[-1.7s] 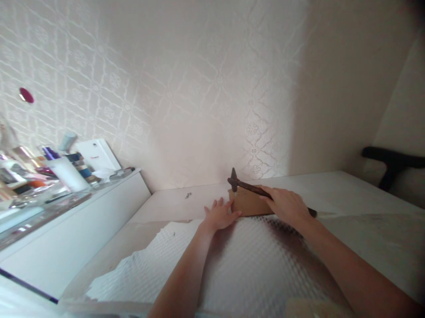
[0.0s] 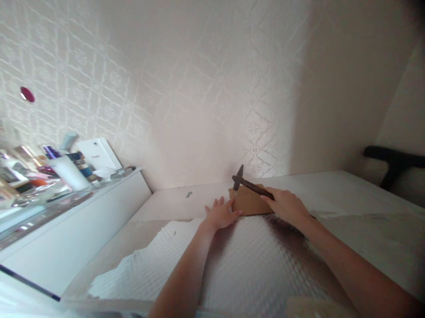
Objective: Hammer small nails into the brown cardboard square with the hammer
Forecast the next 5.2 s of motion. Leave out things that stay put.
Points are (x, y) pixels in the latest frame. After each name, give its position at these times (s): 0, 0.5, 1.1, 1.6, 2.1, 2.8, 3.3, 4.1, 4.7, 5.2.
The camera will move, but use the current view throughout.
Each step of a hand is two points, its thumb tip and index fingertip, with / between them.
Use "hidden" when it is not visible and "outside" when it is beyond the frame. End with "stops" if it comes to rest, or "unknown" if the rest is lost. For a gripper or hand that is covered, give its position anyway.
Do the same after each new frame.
hammer with dark wooden handle: (264, 193) (262, 192) (262, 193) (263, 192) (262, 194) (261, 192) (263, 191) (262, 192) (288, 188) (297, 195)
right hand: (263, 197)/(262, 191) (263, 196)/(261, 190) (263, 197)/(260, 191) (263, 196)/(260, 189) (262, 197)/(260, 191) (263, 196)/(260, 189) (264, 195)/(261, 187) (264, 196)/(261, 189) (288, 189)/(293, 192) (295, 191)/(301, 199)

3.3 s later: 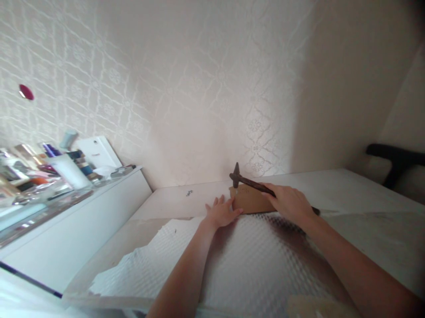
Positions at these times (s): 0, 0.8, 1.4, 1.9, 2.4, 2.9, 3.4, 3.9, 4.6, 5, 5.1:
hammer with dark wooden handle: (264, 189) (263, 190) (289, 186) (297, 193) (294, 194) (300, 199) stops
brown cardboard square: (253, 199) (253, 199) (253, 199) (253, 199) (253, 199) (248, 201) (248, 201) (248, 201) (244, 206) stops
small metal nail: hidden hidden hidden hidden hidden hidden hidden (188, 196) (230, 191) (232, 194) (233, 195)
right hand: (265, 193)/(261, 186) (265, 194)/(261, 187) (289, 188)/(294, 190) (295, 190)/(302, 198) (288, 189)/(295, 185) (253, 206)/(252, 197) (252, 205)/(252, 196) (252, 205)/(251, 197) (247, 210)/(245, 203) stops

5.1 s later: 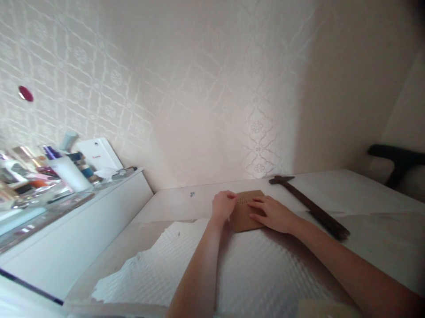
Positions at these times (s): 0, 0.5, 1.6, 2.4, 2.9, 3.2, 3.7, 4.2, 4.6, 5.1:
hammer with dark wooden handle: (305, 201) (305, 201) (305, 201) (284, 184) (271, 189) (273, 188) (275, 189) (276, 190) (275, 190) (272, 191)
left hand: (235, 198)/(237, 198) (236, 201)/(238, 200) (232, 193)/(237, 200) (231, 191)/(237, 200) (230, 190)/(237, 200) (238, 198)/(238, 200) (237, 199)/(238, 199) stops
right hand: (251, 214)/(248, 207) (251, 215)/(248, 207) (297, 196)/(297, 190) (286, 187)/(281, 174) (272, 193)/(261, 185) (275, 192)/(263, 183) (276, 192)/(265, 183) (278, 193)/(265, 184) (278, 193)/(265, 185) (274, 194)/(262, 186)

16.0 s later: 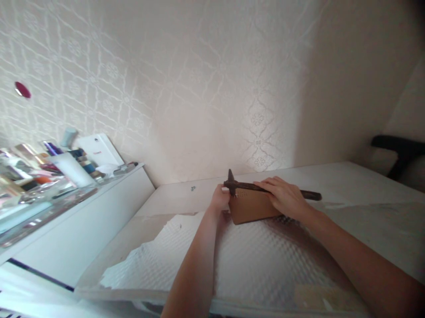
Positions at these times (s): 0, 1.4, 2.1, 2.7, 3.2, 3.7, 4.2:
hammer with dark wooden handle: (263, 188) (267, 185) (268, 186) (270, 183) stops
brown cardboard square: (254, 205) (254, 205) (254, 205) (254, 203) (258, 198) stops
left hand: (233, 195)/(231, 187) (231, 195)/(231, 187) (235, 193)/(231, 187) (247, 214)/(232, 194) (251, 208)/(236, 192) unknown
right hand: (270, 192)/(252, 184) (274, 188)/(258, 182) (273, 188)/(258, 182) (272, 185)/(260, 178) (277, 185)/(262, 178) stops

